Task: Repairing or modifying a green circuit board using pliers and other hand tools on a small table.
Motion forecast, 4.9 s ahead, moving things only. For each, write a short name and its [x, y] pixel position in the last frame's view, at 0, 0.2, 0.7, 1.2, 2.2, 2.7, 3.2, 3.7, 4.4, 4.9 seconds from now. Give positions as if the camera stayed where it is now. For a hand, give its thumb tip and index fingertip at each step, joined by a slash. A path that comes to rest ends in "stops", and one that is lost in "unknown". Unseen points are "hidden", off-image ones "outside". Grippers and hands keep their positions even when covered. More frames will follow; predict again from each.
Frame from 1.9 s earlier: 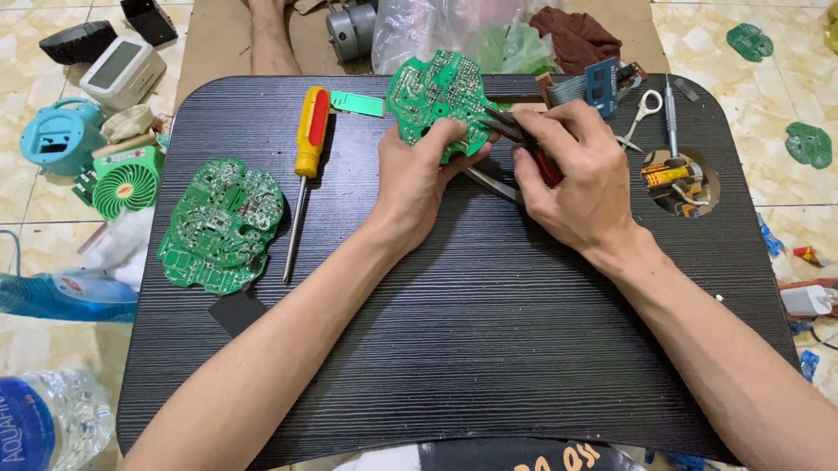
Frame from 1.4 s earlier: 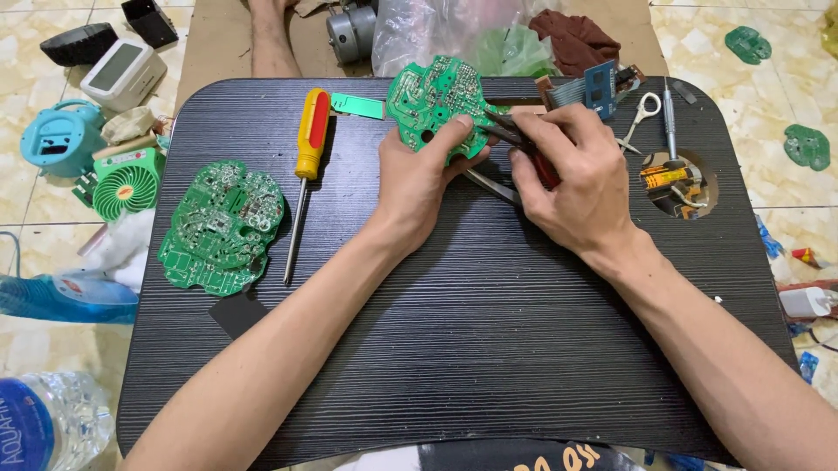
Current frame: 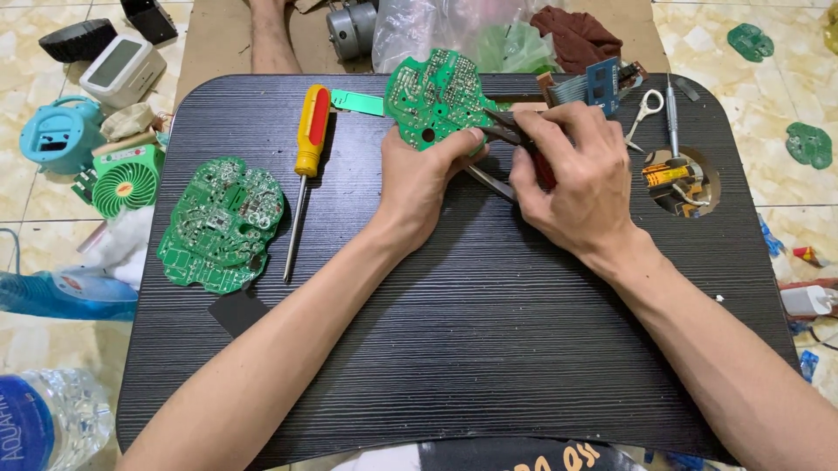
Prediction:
left hand: [484, 133]/[462, 119] [482, 127]/[462, 116] [459, 99]/[456, 112] [454, 100]/[456, 114] [485, 123]/[473, 119] [482, 130]/[475, 128] [490, 127]/[482, 135] [496, 124]/[483, 140] [488, 129]/[474, 161] [492, 125]/[473, 166]
right hand: [517, 147]/[514, 115] [526, 149]/[518, 111] [528, 149]/[520, 110] [526, 149]/[517, 112] [510, 137]/[505, 109] [502, 146]/[500, 126] [504, 140]/[503, 121] stops

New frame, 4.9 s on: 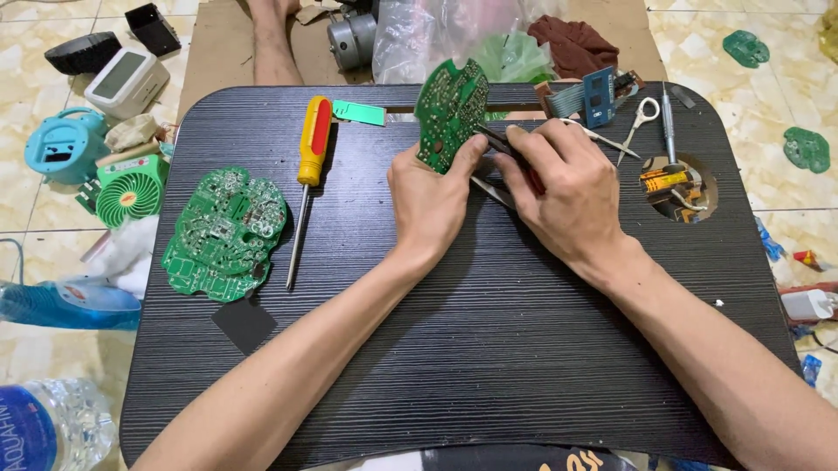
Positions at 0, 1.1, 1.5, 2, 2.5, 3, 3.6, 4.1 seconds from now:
green circuit board: [452, 111] [436, 115] [438, 111] stops
red-handled pliers: [513, 156] [502, 153] stops
left hand: [489, 135]/[471, 175] [478, 134]/[469, 138] [491, 133]/[478, 144] [493, 131]/[481, 146] [489, 129]/[478, 142] [484, 131]/[477, 135] [482, 129]/[471, 133] [489, 133]/[480, 140]
right hand: [497, 152]/[505, 132] [498, 156]/[498, 136] [496, 154]/[500, 128] [498, 153]/[500, 123] [505, 153]/[490, 125] [505, 151]/[489, 136] [503, 148]/[491, 123] [504, 153]/[489, 138]

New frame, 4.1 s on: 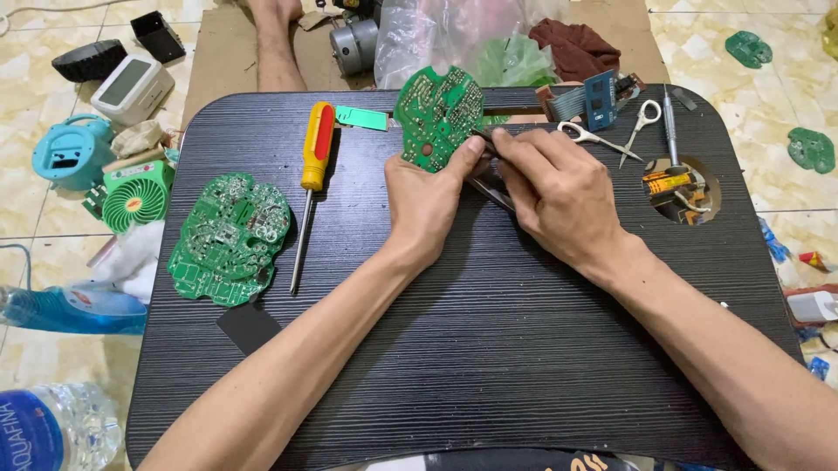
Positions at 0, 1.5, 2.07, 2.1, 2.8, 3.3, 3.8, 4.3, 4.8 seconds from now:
red-handled pliers: [499, 153] [502, 144] [516, 148] [516, 148] [510, 143] [507, 147] [517, 147] [519, 151] [505, 164]
left hand: [488, 139]/[479, 147] [486, 136]/[473, 135] [480, 134]/[471, 135] [480, 134]/[470, 134] [480, 141]/[470, 134] [482, 139]/[473, 136] [478, 131]/[474, 134] [463, 123]/[446, 122] [442, 103]/[448, 125]
right hand: [504, 159]/[488, 144] [492, 148]/[492, 133] [508, 156]/[501, 128] [507, 155]/[499, 127] [495, 147]/[503, 138] [498, 145]/[502, 141] [511, 155]/[502, 121] [519, 159]/[503, 124] [508, 174]/[501, 139]

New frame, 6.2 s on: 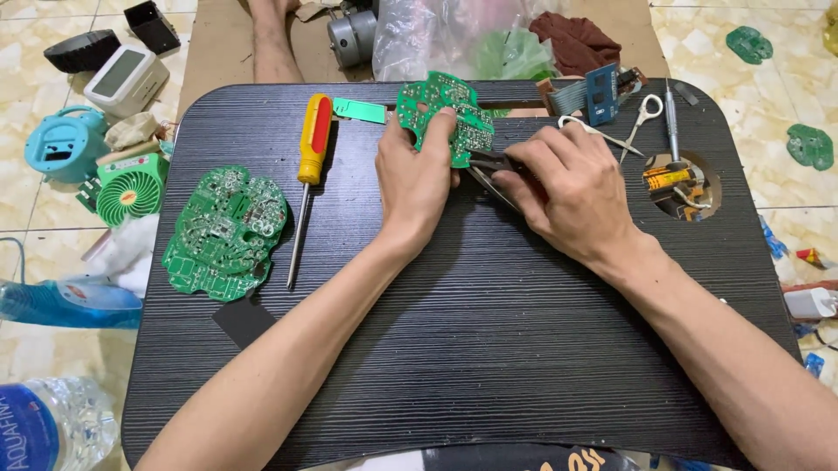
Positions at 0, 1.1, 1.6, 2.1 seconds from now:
left hand: [446, 115]/[444, 121] [444, 101]/[446, 129] [433, 97]/[442, 124] [435, 96]/[440, 120]
right hand: [499, 171]/[512, 155] [497, 175]/[510, 160] [497, 160]/[513, 143] [511, 157]/[490, 123]

